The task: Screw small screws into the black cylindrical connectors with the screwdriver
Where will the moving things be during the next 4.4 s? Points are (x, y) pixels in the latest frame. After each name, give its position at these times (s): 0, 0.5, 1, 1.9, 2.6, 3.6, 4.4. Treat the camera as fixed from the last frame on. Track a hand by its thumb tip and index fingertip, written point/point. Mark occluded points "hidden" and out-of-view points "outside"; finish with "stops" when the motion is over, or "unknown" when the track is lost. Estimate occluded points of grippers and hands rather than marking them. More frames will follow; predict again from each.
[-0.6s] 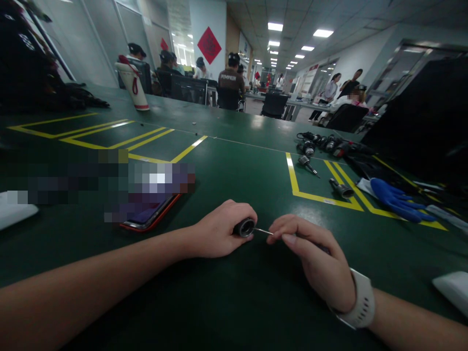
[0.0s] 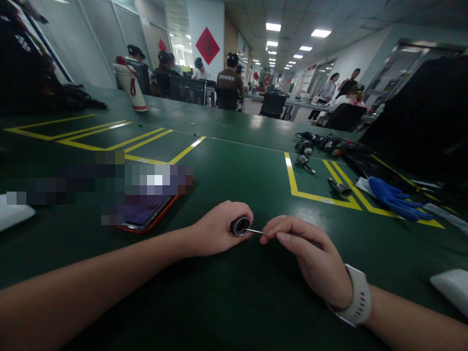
purple-handled screwdriver: (287, 239) (287, 236) (286, 232) (293, 238) (289, 249) (279, 256) (323, 183)
black cylindrical connector: (240, 225) (238, 222) (238, 221) (237, 218) (236, 215) (252, 245) (317, 186)
left hand: (251, 235)/(249, 231) (253, 233)/(248, 230) (256, 233)/(248, 228) (254, 230)/(248, 226) (254, 227)/(247, 222) (263, 259)/(270, 230) (259, 256)/(276, 227)
right hand: (280, 233)/(269, 239) (281, 228)/(273, 232) (285, 229)/(274, 232) (289, 237)/(281, 239) (283, 250)/(269, 251) (263, 264)/(260, 252) (315, 187)/(313, 181)

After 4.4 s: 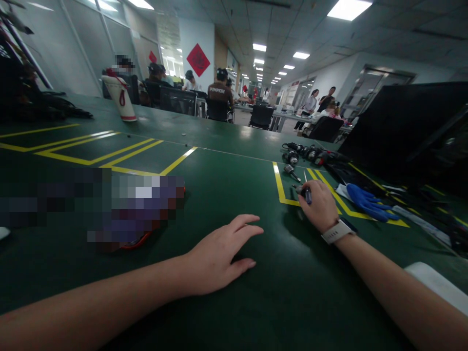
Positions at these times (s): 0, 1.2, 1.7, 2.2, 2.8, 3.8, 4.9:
purple-handled screwdriver: (307, 191) (294, 205) (269, 239) (302, 248) (301, 265) (291, 260) (278, 293)
black cylindrical connector: hidden (276, 200) (247, 239) (237, 234) hidden (231, 222) (244, 254)
left hand: (251, 263)/(266, 234) (246, 247)/(262, 223) (240, 250)/(258, 220) (245, 244)/(246, 233) (237, 254)/(242, 254) (230, 234)/(246, 232) (247, 266)/(257, 240)
right hand: (300, 195)/(299, 190) (277, 206)/(283, 198) (249, 252)/(254, 241) (291, 237)/(272, 249) (272, 249)/(300, 285) (264, 246)/(288, 284) (270, 317)/(287, 348)

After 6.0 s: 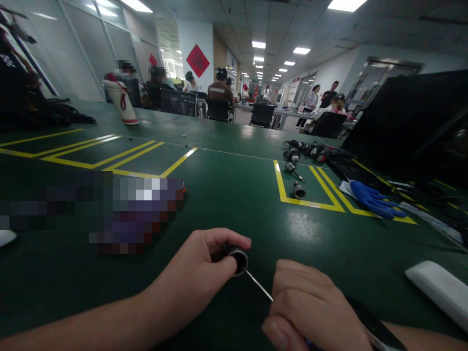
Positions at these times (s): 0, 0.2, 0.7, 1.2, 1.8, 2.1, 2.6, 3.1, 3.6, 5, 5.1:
purple-handled screwdriver: (269, 296) (267, 298) (309, 316) (281, 270) (283, 267) (312, 271) (285, 301) (262, 280) (261, 283) (283, 254) (288, 254)
black cylindrical connector: (236, 260) (236, 261) (231, 249) (228, 234) (229, 236) (229, 238) (233, 247) (234, 251) (233, 250) (224, 225) (225, 225)
left hand: (241, 260)/(253, 246) (241, 261)/(254, 246) (237, 248)/(248, 236) (236, 233)/(240, 221) (238, 236)/(243, 224) (238, 238)/(245, 225) (243, 248)/(251, 236) (241, 246)/(251, 240) (238, 249)/(250, 240) (231, 225)/(231, 215) (232, 226)/(234, 216)
right hand: (261, 310)/(274, 346) (261, 311)/(275, 348) (284, 300)/(294, 347) (254, 256)/(274, 294) (254, 251)/(279, 293) (287, 252)/(294, 297) (261, 292)/(265, 315) (258, 301)/(266, 323) (254, 302)/(269, 328) (254, 241)/(277, 277) (256, 242)/(280, 280)

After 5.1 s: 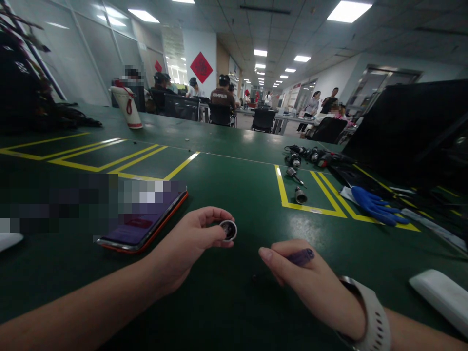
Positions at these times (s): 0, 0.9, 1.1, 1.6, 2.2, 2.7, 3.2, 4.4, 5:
purple-handled screwdriver: (290, 260) (299, 298) (296, 300) (289, 309) (288, 308) (296, 290) (276, 233) (321, 194) (275, 256)
black cylindrical connector: (301, 196) (301, 196) (301, 196) (301, 196) (301, 196) (301, 196) (301, 196) hidden (253, 260)
black cylindrical connector: (227, 230) (240, 251) (239, 253) (237, 254) (239, 256) (234, 232) (222, 216) (304, 203) (313, 202)
left hand: (234, 231)/(236, 221) (245, 252)/(251, 236) (244, 251)/(253, 239) (241, 251)/(254, 242) (241, 253)/(253, 242) (238, 250)/(244, 221) (228, 223)/(231, 206) (297, 222)/(298, 201) (239, 273)/(253, 242)
right hand: (258, 247)/(282, 286) (272, 281)/(271, 310) (271, 286)/(268, 311) (267, 297)/(266, 321) (264, 297)/(266, 320) (272, 278)/(273, 296) (264, 230)/(260, 231) (308, 192)/(311, 191) (252, 263)/(260, 256)

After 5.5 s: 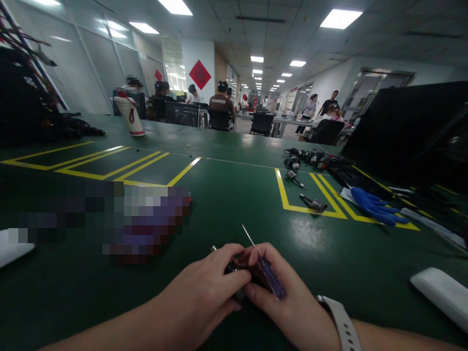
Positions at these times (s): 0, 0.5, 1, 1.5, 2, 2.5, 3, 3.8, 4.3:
purple-handled screwdriver: (265, 267) (265, 270) (280, 256) (278, 257) (273, 255) (276, 292) (269, 309) (266, 278) (276, 272)
black cylindrical connector: (235, 268) (237, 260) (218, 235) (217, 226) (219, 242) (221, 251) (219, 257) (215, 247) (216, 247)
small black screw: hidden hidden (241, 271) (241, 271) (235, 285) hidden hidden hidden hidden
left hand: (232, 298)/(258, 285) (228, 283)/(246, 283) (222, 246)/(229, 229) (221, 229)/(224, 218) (225, 250)/(229, 230) (229, 254)/(231, 236) (228, 257)/(231, 244) (225, 245)/(227, 234) (226, 246)/(228, 231)
right hand: (245, 290)/(254, 271) (252, 285)/(245, 267) (264, 246)/(255, 258) (261, 247)/(259, 271) (265, 235)/(263, 261) (256, 292)/(242, 291) (248, 310)/(232, 303) (248, 273)/(245, 296) (250, 268)/(252, 297)

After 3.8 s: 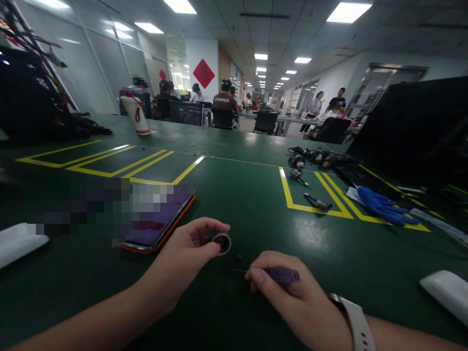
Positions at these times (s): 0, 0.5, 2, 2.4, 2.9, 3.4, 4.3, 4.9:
purple-handled screwdriver: (271, 275) (281, 269) (274, 314) (268, 314) (281, 261) (280, 262) (278, 288) (275, 306)
black cylindrical connector: (221, 243) (222, 243) (226, 255) (225, 255) (221, 240) (223, 243) (228, 251) (227, 256)
small black screw: (238, 257) (238, 257) (238, 257) (238, 257) (238, 257) (244, 268) hidden hidden
left hand: (230, 241)/(231, 231) (230, 242)/(233, 228) (232, 252)/(238, 241) (233, 252)/(239, 241) (229, 242)/(231, 228) (230, 243)/(230, 228) (234, 251)/(240, 239) (229, 253)/(241, 243)
right hand: (253, 270)/(250, 292) (255, 265)/(257, 293) (255, 303)/(241, 301) (251, 298)/(238, 298) (267, 255)/(262, 275) (261, 254)/(261, 278) (260, 284)/(243, 283) (255, 298)/(240, 293)

